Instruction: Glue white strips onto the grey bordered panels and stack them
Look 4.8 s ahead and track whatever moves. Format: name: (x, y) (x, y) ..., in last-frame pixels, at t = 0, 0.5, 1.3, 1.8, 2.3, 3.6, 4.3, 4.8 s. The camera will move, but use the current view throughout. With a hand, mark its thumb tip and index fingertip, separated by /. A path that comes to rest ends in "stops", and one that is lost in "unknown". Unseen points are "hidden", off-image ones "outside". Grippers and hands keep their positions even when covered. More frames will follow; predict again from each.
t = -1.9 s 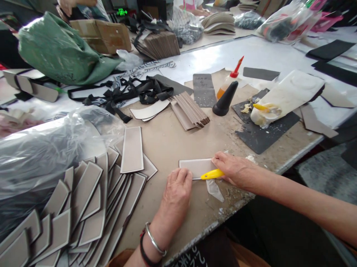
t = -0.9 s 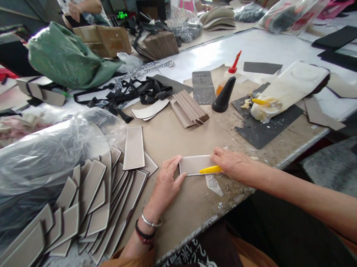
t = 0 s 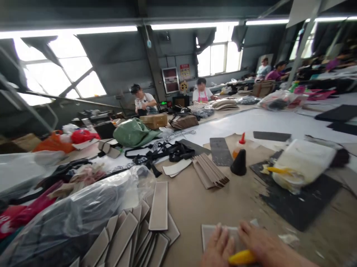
yellow glue brush: (244, 257) (279, 227) (265, 218) (245, 206) (231, 202) (238, 213) stops
grey panel with white border: (228, 237) (234, 239) (232, 228) (224, 248) (214, 245) (208, 240) (209, 236) (210, 236)
right hand: (249, 238)/(234, 234) (276, 237)/(276, 237) (258, 235)/(267, 237) (228, 208)/(236, 219) (217, 206)/(221, 214) (234, 226)/(240, 234) (230, 223)/(241, 234) (230, 224)/(241, 235)

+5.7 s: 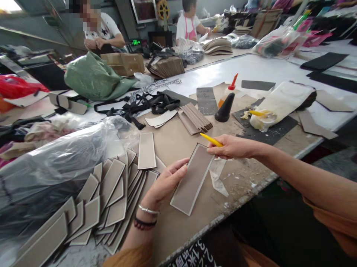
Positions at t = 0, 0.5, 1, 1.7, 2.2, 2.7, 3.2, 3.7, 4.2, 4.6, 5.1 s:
yellow glue brush: (215, 142) (210, 162) (197, 174) (192, 167) (190, 163) (189, 164) (198, 147) (189, 131) (208, 122) (216, 133) (214, 132)
grey panel with white border: (193, 179) (188, 165) (183, 165) (181, 164) (180, 162) (179, 159) (181, 159) (184, 164) (186, 141) (196, 140) (194, 141)
left hand: (189, 168)/(192, 163) (184, 148)/(194, 153) (176, 149)/(186, 151) (170, 146)/(181, 148) (171, 145)/(179, 147) (172, 147)/(180, 148) (170, 148)/(183, 150) (179, 146)/(187, 152) unknown
right hand: (205, 154)/(213, 154) (201, 167)/(207, 175) (185, 182)/(195, 185) (179, 171)/(188, 180) (178, 167)/(187, 179) (176, 169)/(188, 178) (185, 153)/(194, 162) (176, 136)/(185, 141) (195, 117)/(202, 128) (200, 129)/(207, 137) (198, 127)/(206, 136)

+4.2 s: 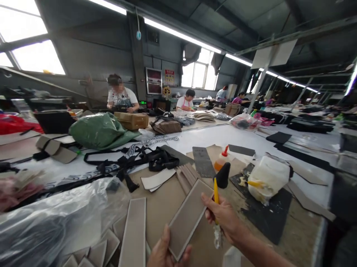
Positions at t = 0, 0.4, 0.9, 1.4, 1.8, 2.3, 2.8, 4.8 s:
yellow glue brush: (216, 199) (228, 217) (226, 215) (220, 198) (162, 177) (204, 181) (316, 189) (296, 187)
grey panel with white border: (190, 218) (201, 216) (198, 216) (186, 218) (106, 225) (110, 231) stops
translucent plastic scrap: (231, 258) outside outside (231, 266) stops
right hand: (203, 193)/(209, 203) (210, 210)/(217, 219) (208, 207)/(215, 217) (205, 193)/(210, 200) (149, 177)/(154, 181) (193, 178)/(197, 188) (293, 181)/(292, 195) (268, 181)/(273, 188)

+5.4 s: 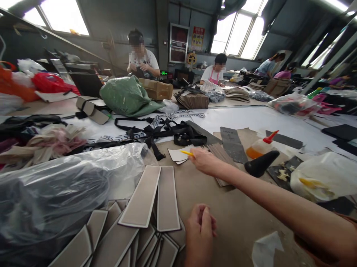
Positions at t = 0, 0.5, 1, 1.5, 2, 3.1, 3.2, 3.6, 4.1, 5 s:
yellow glue brush: (189, 154) (183, 148) (240, 234) outside (327, 253) (308, 221) (311, 222) outside (304, 257) outside
white strip: (178, 154) (180, 156) (258, 219) (248, 225) (245, 223) (248, 229) (248, 230) (251, 231) (253, 231) (255, 230)
left hand: (208, 205)/(211, 211) (207, 205)/(209, 210) (206, 206)/(204, 206) (248, 266)/(227, 218) outside/(230, 221) (223, 251)/(220, 212) (223, 251)/(221, 213) (225, 251)/(224, 216) (227, 255)/(225, 219) (228, 253)/(228, 219)
right hand: (189, 157)/(191, 159) (189, 151)/(189, 152) (249, 231)/(256, 238) (354, 252)/(315, 237) (310, 244)/(291, 239) (297, 215)/(294, 216) (299, 217)/(295, 218) (265, 256)/(258, 251) (290, 249)/(282, 247) outside/(284, 255)

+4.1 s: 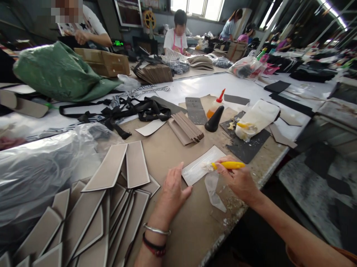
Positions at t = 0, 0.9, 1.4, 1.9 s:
yellow glue brush: (226, 165) (229, 175) (211, 188) (218, 170)
right hand: (218, 164)/(216, 166) (219, 172)/(213, 168) (204, 183)/(199, 182) (210, 169)/(207, 172)

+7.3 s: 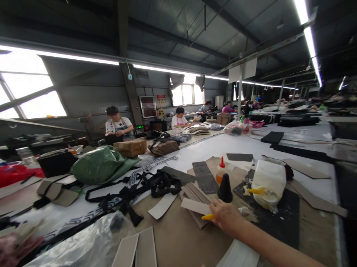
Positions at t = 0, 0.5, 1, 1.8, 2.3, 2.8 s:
yellow glue brush: (210, 217) (203, 209) (225, 227) outside outside outside
white strip: (240, 255) (240, 255) outside outside stops
plain grey strip: (195, 206) (193, 208) (210, 227) outside stops
right hand: (214, 218)/(211, 213) (208, 220)/(207, 210) (230, 237)/(223, 221) outside outside outside

